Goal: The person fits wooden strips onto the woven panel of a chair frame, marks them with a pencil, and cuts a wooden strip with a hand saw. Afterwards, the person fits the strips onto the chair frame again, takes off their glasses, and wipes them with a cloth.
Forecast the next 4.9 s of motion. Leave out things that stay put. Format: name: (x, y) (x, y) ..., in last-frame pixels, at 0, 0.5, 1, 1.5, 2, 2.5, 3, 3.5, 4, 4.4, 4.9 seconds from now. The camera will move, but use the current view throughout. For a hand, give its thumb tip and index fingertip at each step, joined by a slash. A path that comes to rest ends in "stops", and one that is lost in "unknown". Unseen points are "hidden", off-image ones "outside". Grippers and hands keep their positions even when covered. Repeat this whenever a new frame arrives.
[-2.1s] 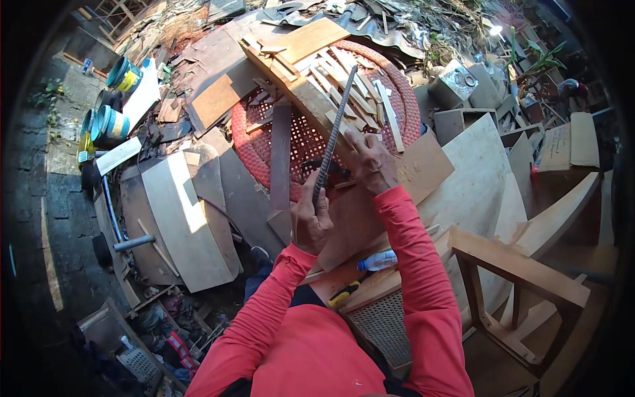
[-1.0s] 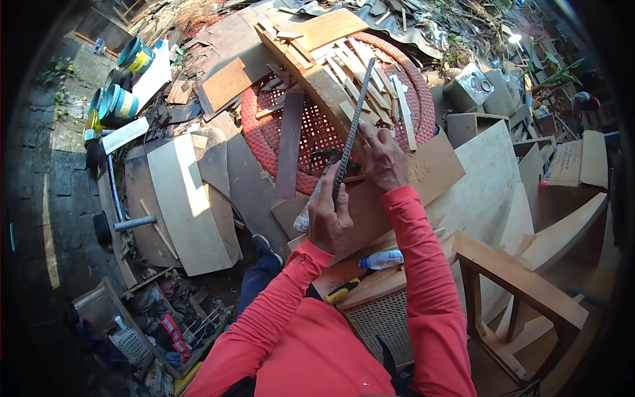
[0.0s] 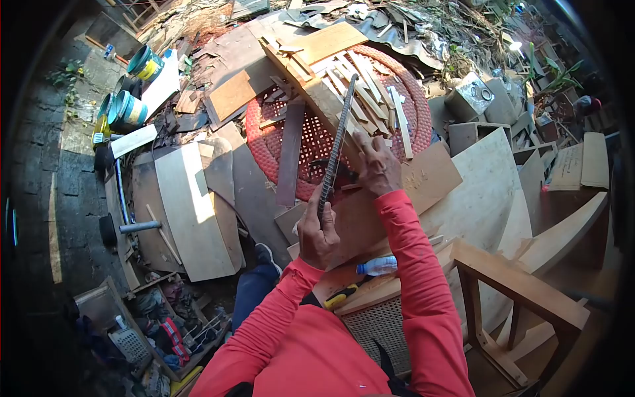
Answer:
metal hacksaw: (337, 142) (347, 153) (347, 159) (348, 137) (347, 144) (342, 164) (349, 138) (341, 167) (337, 182) (336, 182) (343, 153)
left hand: (326, 205)/(319, 184) (333, 216)/(327, 192) (334, 212)/(330, 189) (336, 191)/(332, 171) (335, 206)/(330, 186) (328, 222)/(324, 202) (335, 203)/(330, 182) (329, 219)/(324, 199) (322, 238)/(319, 217) (322, 240)/(318, 220) (333, 200)/(327, 181)
right hand: (362, 156)/(357, 133) (362, 157)/(357, 134) (361, 157)/(357, 134) (362, 158)/(361, 133) (361, 158)/(357, 133) (362, 158)/(357, 134) (361, 158)/(363, 146) stops

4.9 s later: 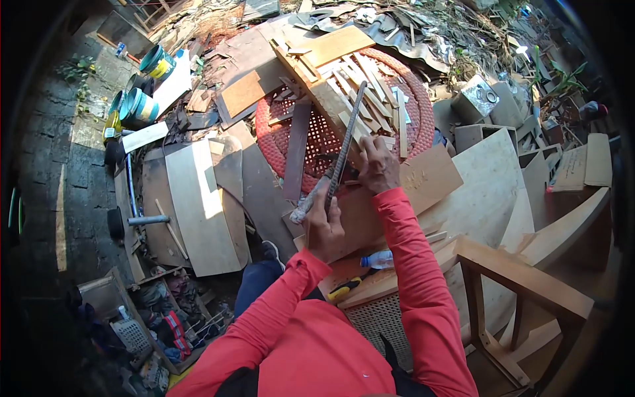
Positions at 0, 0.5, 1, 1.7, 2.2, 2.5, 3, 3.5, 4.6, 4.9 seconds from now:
metal hacksaw: (346, 144) (353, 114) (358, 104) (340, 174) (346, 145) (340, 167) (340, 165) (320, 126) (286, 143) (289, 135)
light wooden trim strip: (357, 130) (359, 131) (360, 131) (358, 132) (358, 131) (359, 132) (358, 133) (358, 133) (444, 383) (401, 387)
left hand: (336, 188)/(331, 170) (342, 172)/(339, 154) (346, 158)/(342, 143) (327, 218)/(324, 200) (334, 191)/(331, 173) (326, 212)/(324, 194) (326, 210)/(324, 192) (302, 195)/(295, 176) (306, 185)/(304, 167) (322, 256)/(332, 243)
right hand: (363, 156)/(363, 142) (363, 155)/(365, 142) (363, 155)/(364, 143) (363, 153)/(364, 144) (364, 155)/(363, 142) (363, 154)/(364, 141) (363, 154)/(363, 141) (365, 155)/(368, 143) (508, 377)/(519, 366) outside

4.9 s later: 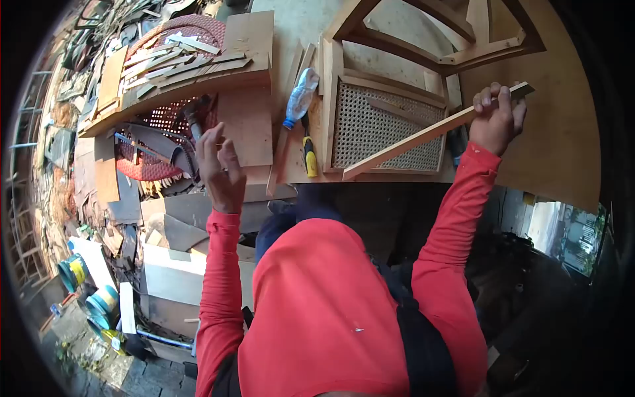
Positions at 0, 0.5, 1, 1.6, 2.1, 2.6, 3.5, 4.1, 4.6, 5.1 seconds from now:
light wooden trim strip: (437, 130) (376, 164) (373, 165) (376, 169) (376, 169) (379, 167) (364, 164) stops
crumpled plastic bottle with blue cap: (301, 97) (301, 97) (301, 97) (301, 97) (301, 97) (301, 97) (302, 95) (232, 108) (221, 101) (222, 105)
long pale wooden strip: hidden hidden hidden hidden hidden hidden (310, 67) (296, 89) (291, 102) (292, 105)
left hand: (233, 145)/(224, 128) (357, 178)/(361, 171) (377, 164)/(383, 159) (379, 172)/(384, 164) (370, 173)/(375, 160) (372, 166)/(372, 149) (283, 151)/(276, 147) stops
right hand: (501, 86)/(506, 85) (425, 165)/(444, 159) (412, 170)/(416, 162) (410, 174)/(416, 164) (409, 174)/(415, 163) (421, 155)/(426, 145) (307, 111)/(287, 97) (242, 118)/(232, 91) (214, 102)/(230, 90) (221, 100)/(227, 101)

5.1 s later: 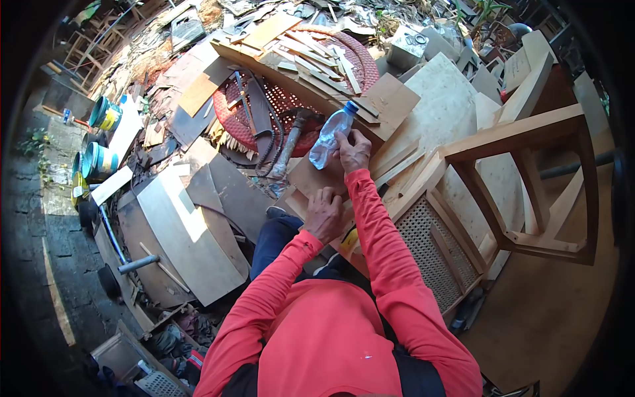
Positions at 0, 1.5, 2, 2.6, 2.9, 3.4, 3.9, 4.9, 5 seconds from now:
crumpled plastic bottle with blue cap: (331, 136) (359, 143) (326, 171) (331, 168) stops
long pale wooden strip: (378, 184) (369, 228) (357, 232) (365, 220) (380, 229) (409, 243) (412, 252) (447, 280) (462, 286)
left hand: (340, 212)/(338, 201) (316, 268)/(315, 255) (311, 270)/(310, 257) (309, 266)/(307, 255) (318, 262)/(318, 250) (329, 253)/(333, 253) (331, 262)/(340, 252) (400, 233)/(406, 228) (427, 238)/(433, 235)
right hand: (335, 131)/(337, 136) (371, 143)/(367, 145) (337, 164)/(336, 174) (400, 211)/(397, 205) (412, 220)/(404, 207) (461, 234)/(454, 235) (475, 246)/(467, 244) (447, 315)/(457, 306) (453, 324)/(463, 317)

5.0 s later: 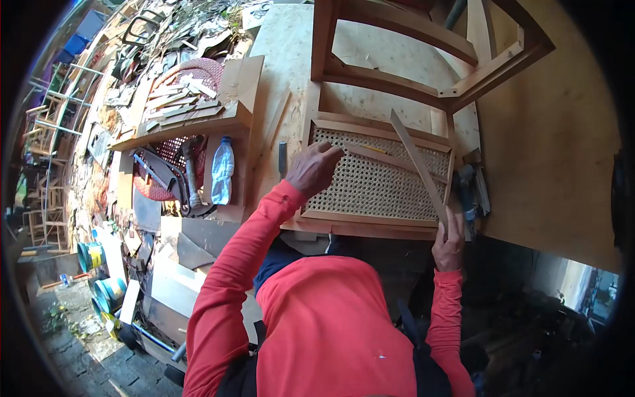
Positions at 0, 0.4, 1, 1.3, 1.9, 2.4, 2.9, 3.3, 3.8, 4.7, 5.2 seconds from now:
long pale wooden strip: (427, 177) (472, 230) (463, 235) (454, 229) (449, 215) (447, 211) (445, 210) (445, 208) (443, 209) (441, 212) (439, 215)
short yellow pencil: (376, 149) (376, 149) (383, 148) (392, 161) (403, 134) (404, 134) (406, 134) (403, 131) (405, 136) (408, 144) (447, 196)
left hand: (333, 161)/(337, 153) (369, 152)/(376, 146) (376, 156)/(387, 147) (396, 166)/(397, 158) (409, 145)/(415, 131) (411, 143)/(418, 138) (415, 141)/(423, 141) (414, 143)/(415, 132) (418, 143)/(420, 136) (417, 147)/(421, 146) (459, 206)/(459, 206)
right hand: (443, 223)/(447, 208) (455, 271)/(465, 265) (446, 271)/(455, 266) (443, 269)/(452, 262) (442, 250)/(451, 243) (442, 245)/(450, 237) (438, 240)/(448, 231) (437, 240)/(448, 230) (435, 240)/(444, 236) stops

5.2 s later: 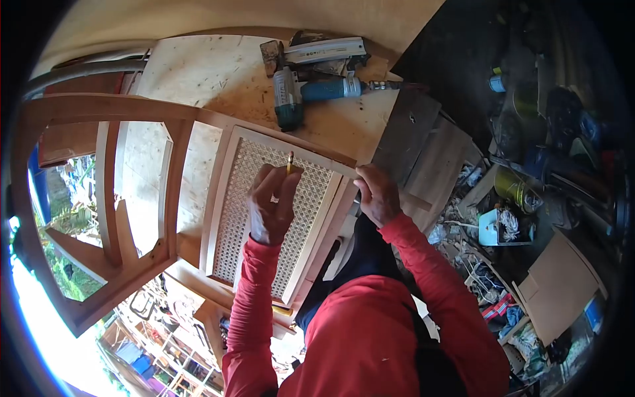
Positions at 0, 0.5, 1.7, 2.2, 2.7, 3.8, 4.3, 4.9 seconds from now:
long pale wooden strip: (325, 163) (344, 168) (333, 168) (219, 249) (216, 261) stops
short mitred wooden strip: (243, 250) (243, 250) (243, 250) (243, 250) (234, 265) (249, 261) (234, 262) (221, 279)
short yellow pencil: (290, 164) (335, 165) (298, 215) hidden hidden hidden hidden hidden
left hand: (293, 177)/(295, 172) (338, 168)/(343, 160) (304, 215)/(307, 213) (258, 300)/(255, 294) (247, 286)/(236, 283) (256, 267)/(247, 264) (222, 305)/(209, 309) (222, 269)/(216, 266)
right hand: (359, 181)/(359, 171) (359, 182)/(360, 171) (366, 184)/(364, 174) (249, 211)/(233, 214) (248, 232)/(232, 235) (270, 250)/(252, 250) (249, 277)/(251, 273) (272, 256)/(269, 251)

